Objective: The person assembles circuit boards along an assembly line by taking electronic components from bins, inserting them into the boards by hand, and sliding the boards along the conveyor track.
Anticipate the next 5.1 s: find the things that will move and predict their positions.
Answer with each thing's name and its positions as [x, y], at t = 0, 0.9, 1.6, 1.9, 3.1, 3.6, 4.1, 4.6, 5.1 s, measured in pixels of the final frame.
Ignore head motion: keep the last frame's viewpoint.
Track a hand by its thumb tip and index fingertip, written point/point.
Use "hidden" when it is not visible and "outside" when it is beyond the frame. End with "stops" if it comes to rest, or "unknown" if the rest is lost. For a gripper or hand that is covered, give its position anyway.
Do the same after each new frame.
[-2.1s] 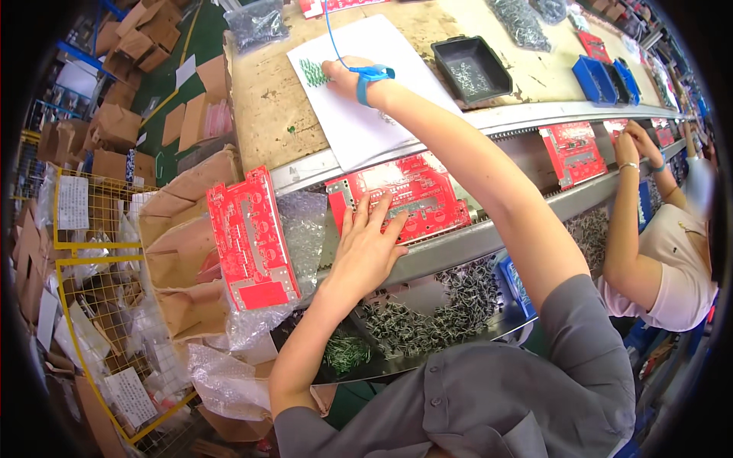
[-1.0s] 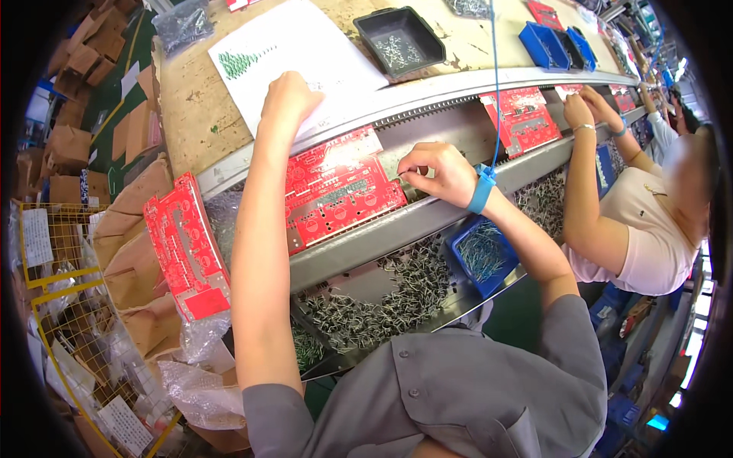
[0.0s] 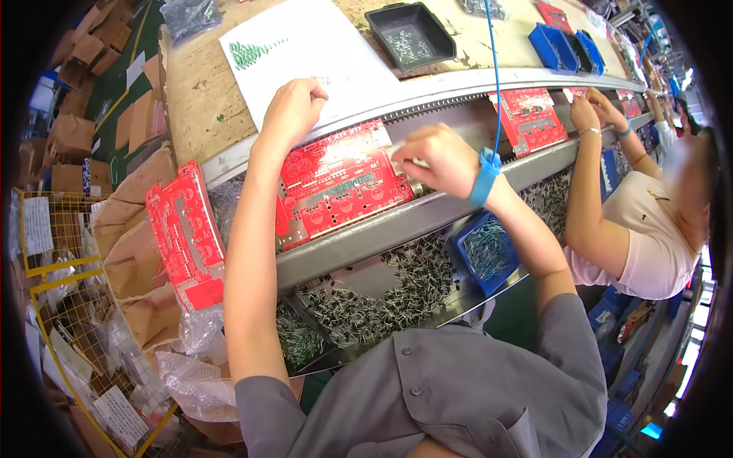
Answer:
small wire-lead component: [324, 94] [317, 85] [403, 191] [402, 191] hidden hidden hidden hidden hidden
black transistor: hidden hidden hidden hidden [392, 260] [387, 252] [348, 163] [343, 165] [342, 162]
black transistor: hidden hidden hidden hidden hidden hidden [365, 276] [332, 246] [300, 189]
left hand: [319, 101]/[318, 99] [315, 96]/[314, 91] [349, 299]/[353, 290] [350, 298]/[353, 291] [341, 285]/[341, 275] [350, 296]/[353, 291] [361, 295]/[366, 285] [328, 253]/[327, 235] [298, 196]/[296, 178]
right hand: [402, 166]/[398, 161] [326, 96]/[326, 93] [408, 189]/[408, 186] [406, 189]/[408, 187] [401, 275]/[404, 271] [404, 254]/[392, 247] [353, 165]/[343, 155] [346, 169]/[345, 161] [385, 271]/[383, 266]

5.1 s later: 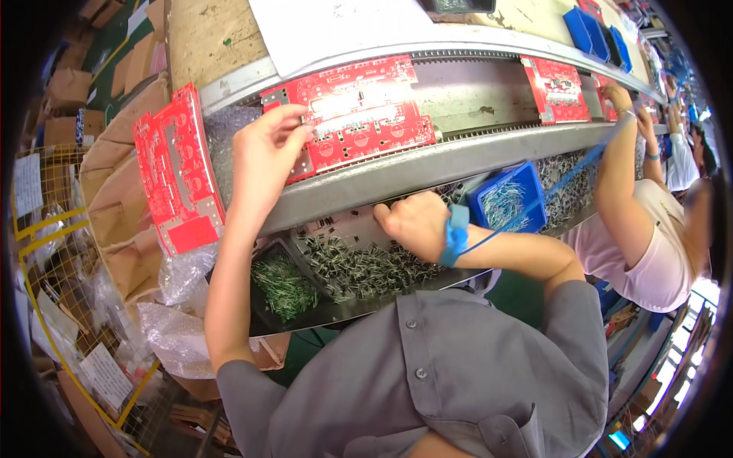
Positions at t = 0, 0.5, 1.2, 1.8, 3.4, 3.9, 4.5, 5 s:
black transistor: [308, 119] [322, 105] [325, 103] [325, 105] [325, 105] hidden hidden hidden
black transistor: hidden hidden [377, 226] [395, 135] [361, 96] [361, 96] [361, 96] hidden
black transistor: hidden hidden hidden hidden [311, 120] [321, 103] stops
black transistor: hidden hidden hidden hidden hidden [368, 216] [392, 204] [366, 108]
left hand: [304, 129]/[304, 110] [320, 114]/[319, 100] [320, 108]/[322, 96] [353, 251]/[355, 247] [307, 130]/[308, 114] [316, 110]/[315, 97] [317, 121]/[316, 110] [351, 256]/[356, 250]
right hand: [392, 222]/[391, 217] [382, 223]/[377, 214] [391, 244]/[392, 234] [403, 145]/[392, 135] [383, 246]/[380, 236] [387, 239]/[381, 230] [402, 206]/[388, 198] [376, 117]/[365, 102]

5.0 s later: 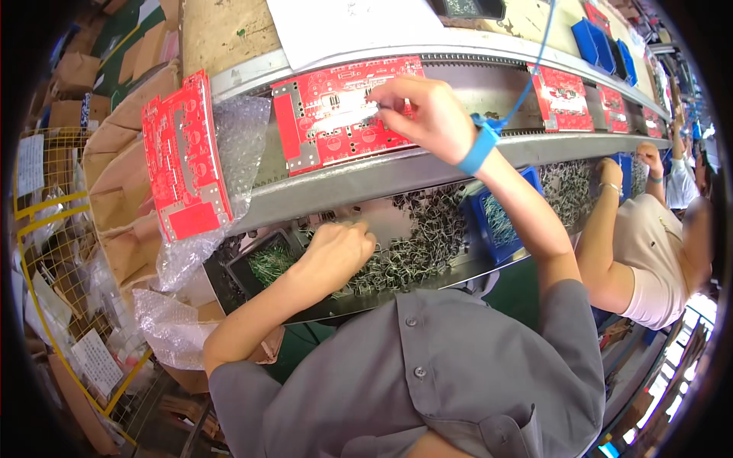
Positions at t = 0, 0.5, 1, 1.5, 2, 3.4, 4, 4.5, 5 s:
black transistor: [376, 104] [367, 91] [369, 91] [372, 91] [372, 91] hidden hidden hidden hidden
black transistor: hidden [379, 218] [342, 184] [317, 110] [329, 99] [332, 100] [332, 100] [332, 100] hidden
black transistor: hidden hidden hidden hidden [367, 216] [364, 93] [366, 90] [375, 92] [375, 92]
black transistor: hidden hidden hidden hidden hidden hidden [361, 225] [321, 154] [324, 100]
left hand: [351, 251]/[356, 245] [373, 234]/[376, 226] [330, 192]/[340, 172] [312, 118]/[313, 105] [323, 103]/[323, 91] [350, 239]/[358, 227] [357, 234]/[361, 219] [319, 164]/[321, 146] [321, 106]/[319, 95]
right hand: [384, 113]/[374, 98] [370, 97]/[364, 87] [371, 94]/[368, 86] [382, 246]/[380, 240] [380, 242]/[377, 229] [368, 99]/[362, 88] [368, 98]/[364, 91] [387, 112]/[379, 79] [517, 219]/[516, 206]

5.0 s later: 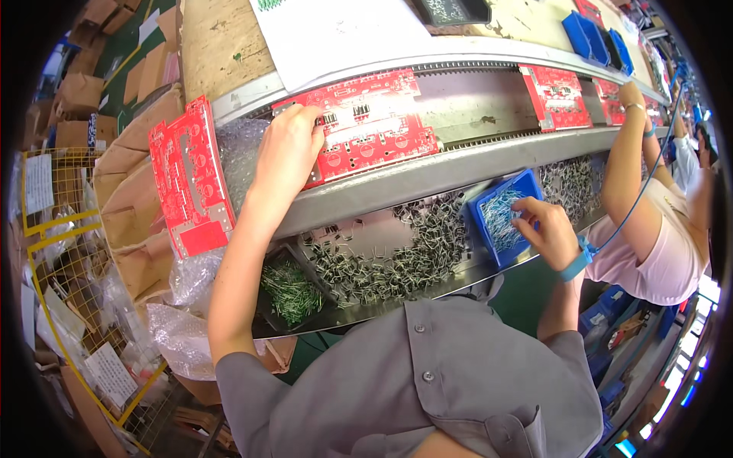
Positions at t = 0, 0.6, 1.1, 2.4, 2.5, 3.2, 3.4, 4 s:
blue resistor: hidden hidden [506, 205] [406, 120] [405, 121] [402, 125] [402, 126] [399, 133]
left hand: [317, 125]/[315, 115] [314, 126]/[313, 120] [303, 154]/[301, 129] [294, 287]/[291, 283] [292, 285]/[287, 283] [286, 286]/[282, 283] [290, 286]/[284, 283] [282, 281]/[280, 273]
right hand: [516, 222]/[514, 209] [522, 219]/[523, 210] [507, 213]/[510, 209] [414, 123]/[410, 116] [412, 125]/[407, 116] unknown

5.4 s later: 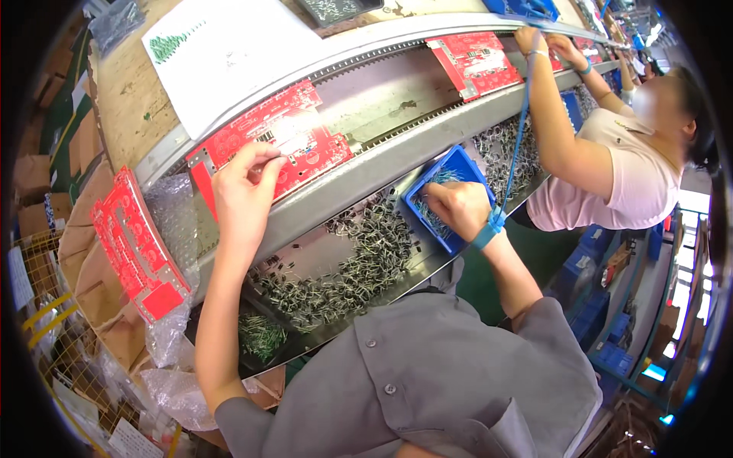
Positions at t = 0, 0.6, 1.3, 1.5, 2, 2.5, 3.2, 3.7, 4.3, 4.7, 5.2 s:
green resistor: [285, 156] [306, 146] [308, 146] [310, 149] hidden hidden hidden hidden hidden hidden hidden
blue resistor: [425, 195] [438, 199] [445, 194] [447, 190] [306, 148] [281, 153] [280, 163] [278, 166] hidden hidden hidden
green resistor: hidden hidden hidden hidden hidden hidden [257, 317] [260, 319] [231, 241] [264, 175] [275, 165]
left hand: [276, 159]/[273, 152] [299, 151]/[296, 144] [301, 151]/[299, 145] [304, 152]/[304, 146] [258, 258]/[251, 252] [263, 323]/[256, 316] [254, 320]/[251, 313] [256, 323]/[253, 316] [225, 246]/[221, 238] [259, 178]/[257, 173] [268, 168]/[267, 164]
right hand: [432, 199]/[436, 200] [444, 203]/[443, 196] [452, 197]/[451, 193] [455, 192]/[453, 188] [322, 145]/[309, 139] [292, 151]/[280, 148] [297, 162]/[287, 162] [293, 168]/[287, 164] [441, 195]/[440, 189] [437, 206]/[439, 201] [450, 198]/[445, 192]

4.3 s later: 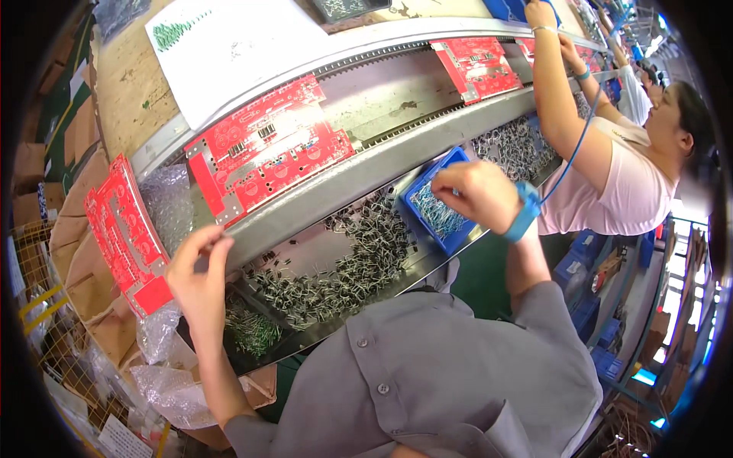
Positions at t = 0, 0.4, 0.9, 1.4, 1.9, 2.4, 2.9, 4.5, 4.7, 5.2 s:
green resistor: [228, 235] [263, 169] [275, 158] [279, 162] hidden hidden hidden hidden hidden hidden
blue resistor: hidden hidden [441, 193] [451, 192] [268, 162] [250, 169] [249, 167] hidden hidden hidden
green resistor: hidden hidden hidden hidden hidden hidden hidden [240, 311] [242, 319] [242, 280]
left hand: [222, 240]/[217, 232] [258, 172]/[256, 166] [268, 162]/[267, 157] [272, 166]/[270, 162] [249, 250]/[239, 245] [261, 326]/[252, 312] [246, 317]/[241, 313] [237, 318]/[233, 310] [237, 323]/[228, 316] [249, 287]/[224, 276]
right hand: [440, 195]/[440, 190] [435, 206]/[437, 201] [449, 198]/[444, 192] [463, 189]/[452, 185] [283, 160]/[271, 155] [262, 168]/[252, 164] [260, 167]/[251, 161] [287, 251]/[264, 243] [262, 315]/[250, 304] [247, 276]/[240, 269]

